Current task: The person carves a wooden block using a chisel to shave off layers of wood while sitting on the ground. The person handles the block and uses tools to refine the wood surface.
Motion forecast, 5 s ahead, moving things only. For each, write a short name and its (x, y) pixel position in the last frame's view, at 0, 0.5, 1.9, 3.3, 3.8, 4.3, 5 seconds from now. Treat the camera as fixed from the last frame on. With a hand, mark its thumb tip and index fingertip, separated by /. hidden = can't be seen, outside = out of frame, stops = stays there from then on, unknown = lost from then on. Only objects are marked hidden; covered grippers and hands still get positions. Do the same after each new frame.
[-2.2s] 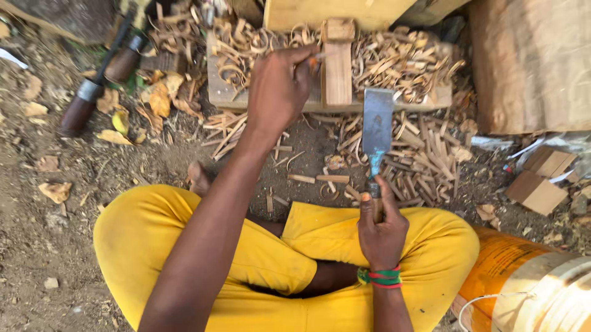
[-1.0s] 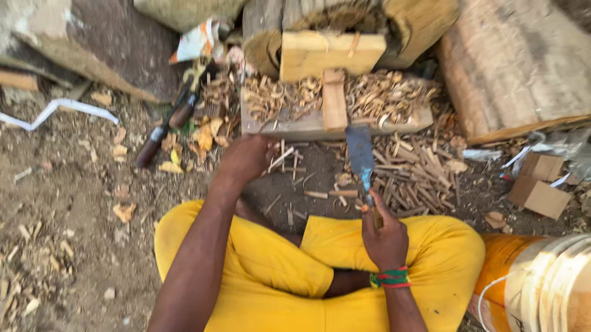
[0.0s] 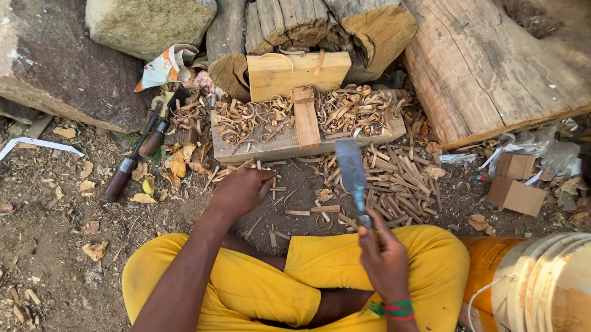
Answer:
wide flat chisel with blue neck: (357, 192) (430, 196) (424, 192) (415, 193) (413, 193) stops
flat brown wood strip: hidden hidden hidden (299, 134) (311, 138) (292, 131) (307, 120)
left hand: (272, 183)/(276, 176) (309, 199)/(316, 203) (364, 193)/(371, 187) (293, 143)/(296, 132) (313, 148)/(316, 133) (285, 122)/(289, 122) (310, 131)/(294, 113)
right hand: (360, 230)/(364, 209) (423, 230)/(432, 216) (418, 228)/(433, 211) (414, 228)/(427, 211) stops

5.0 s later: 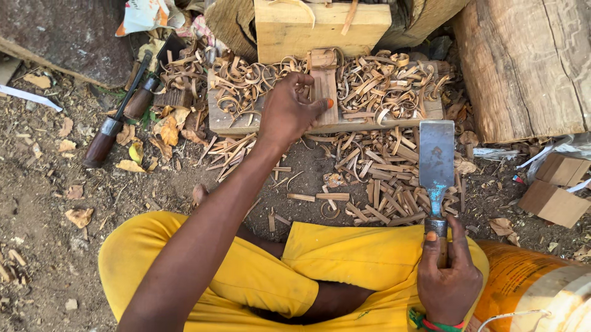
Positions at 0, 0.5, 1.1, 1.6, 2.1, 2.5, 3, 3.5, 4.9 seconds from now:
wide flat chisel with blue neck: (436, 192) (432, 188) (429, 187) (371, 195) (345, 188) (343, 189) (363, 195) (361, 184) (339, 178)
left hand: (327, 105)/(310, 81) (323, 95)/(310, 85) (317, 114)/(314, 97) (324, 117)/(319, 103) (330, 114)/(321, 103) (328, 114)/(323, 103) (327, 116)/(320, 98) (316, 113)/(321, 96) (314, 125)/(326, 100)
right hand: (430, 235)/(450, 218) (427, 228)/(449, 213) (426, 229)/(447, 215) (378, 239)/(392, 218) (347, 230)/(359, 210) (344, 230)/(356, 209) (363, 236)/(371, 213) (352, 232)/(370, 205) (335, 225)/(348, 201)

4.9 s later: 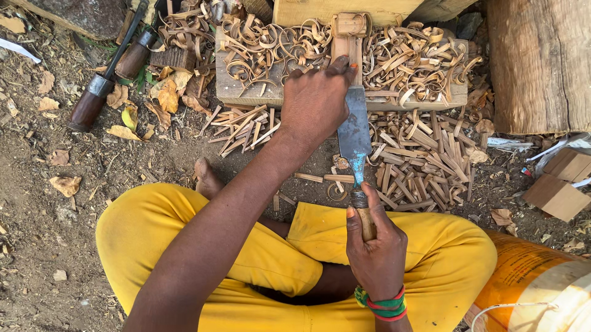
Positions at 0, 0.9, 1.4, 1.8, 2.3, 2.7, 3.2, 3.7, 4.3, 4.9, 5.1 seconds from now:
wide flat chisel with blue neck: (357, 160) (363, 156) (352, 115) (349, 102) (347, 58) (350, 101) (399, 153) (377, 156) (377, 157) (367, 160) (365, 159)
flat brown wood strip: (352, 51) (352, 50) (352, 61) (352, 61) (352, 61) (352, 61) (352, 61) (350, 63) (348, 51) stops
left hand: (330, 101)/(346, 73) (329, 98)/(351, 69) (386, 157)/(418, 144) (384, 145)/(419, 140) (389, 94)/(413, 97) (311, 107)/(334, 104) (312, 75)/(336, 55) (333, 85)/(351, 56) (342, 93)/(354, 72) (336, 93)/(345, 78) (333, 90)/(350, 69)
right hand: (350, 209)/(365, 184) (360, 202)/(368, 181) (355, 204)/(366, 179) (345, 193)/(358, 171) (340, 150)/(351, 121) (338, 150)/(353, 115) (383, 201)/(397, 176) (364, 202)/(374, 182) (365, 203)/(377, 181) (357, 205)/(370, 183) (353, 205)/(369, 182)

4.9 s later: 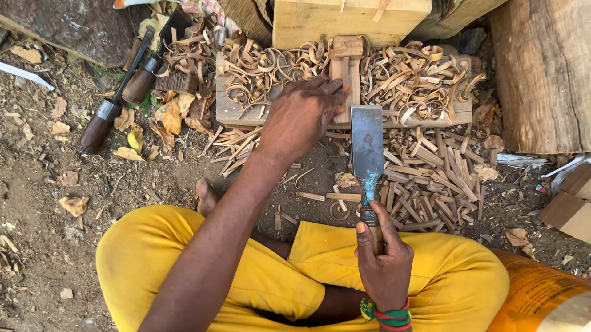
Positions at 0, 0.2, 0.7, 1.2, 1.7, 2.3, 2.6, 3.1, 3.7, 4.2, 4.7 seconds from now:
wide flat chisel with blue neck: (368, 180) (367, 179) (372, 180) (375, 181) (373, 183) (373, 199) (364, 196) (398, 188) (375, 181) (369, 162) (353, 131)
left hand: (336, 113)/(344, 97) (332, 109)/(349, 89) (324, 115)/(353, 92) (322, 111)/(353, 87) (328, 114)/(353, 85) (333, 114)/(354, 88) (341, 111)/(354, 91) (327, 113)/(354, 85) (323, 114)/(354, 87) (346, 137)/(360, 112) (340, 125)/(354, 94)
right hand: (358, 226)/(372, 203) (355, 226)/(371, 202) (361, 227)/(378, 203) (364, 229)/(382, 207) (364, 235)/(382, 209) (372, 247)/(384, 221) (357, 244)/(367, 219) (386, 242)/(401, 216) (369, 232)/(383, 208) (362, 217)/(372, 187) (342, 181)/(354, 152)

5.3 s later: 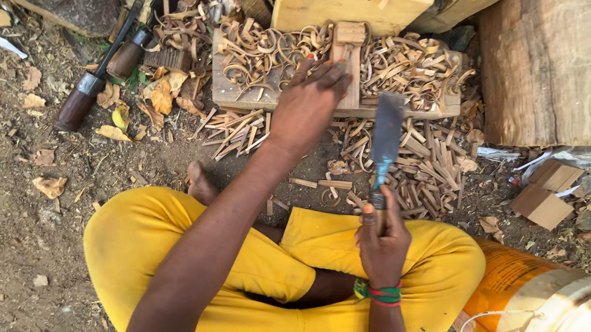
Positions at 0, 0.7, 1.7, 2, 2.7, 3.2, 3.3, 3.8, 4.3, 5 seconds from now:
wide flat chisel with blue neck: (382, 164) (372, 168) (359, 111) (352, 118) (374, 170) (372, 173) (372, 173) (359, 173) stops
left hand: (333, 99)/(349, 77) (321, 98)/(346, 74) (345, 131)/(346, 99) (335, 113)/(354, 80) (340, 111)/(365, 85) (347, 110)/(364, 84) (341, 107)/(366, 80) (320, 98)/(351, 70) (321, 95)/(350, 76) (320, 93)/(347, 80)
right hand: (366, 209)/(381, 187) (360, 214)/(374, 193) (340, 172)/(355, 147) (344, 170)/(355, 142) (361, 214)/(371, 194) (361, 216)/(371, 196) (359, 217)/(371, 196) (346, 219)/(364, 194) (342, 216)/(359, 191) (344, 217)/(359, 192)

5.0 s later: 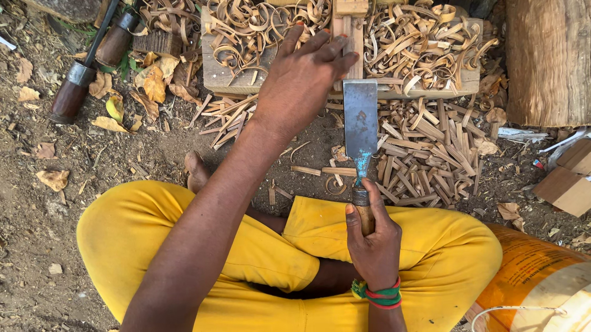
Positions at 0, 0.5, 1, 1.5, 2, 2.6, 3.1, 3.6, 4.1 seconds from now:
wide flat chisel with blue neck: (362, 157) (363, 157) (367, 157) (360, 157) (352, 154) (351, 154) (359, 150) (348, 110) (342, 60)
left hand: (321, 73)/(351, 58) (334, 80)/(340, 63) (335, 77)/(347, 64) (330, 79)/(346, 62) (318, 81)/(348, 60) (319, 82)/(349, 57) (349, 99)/(379, 76) (392, 141)/(418, 132) (385, 94)/(430, 93)
right hand: (348, 206)/(365, 180) (349, 207)/(367, 181) (352, 208)/(369, 183) (348, 208)/(365, 181) (341, 207)/(357, 180) (341, 206)/(357, 180) (354, 201)/(363, 180) (343, 184)/(359, 159) (331, 145)/(336, 122)

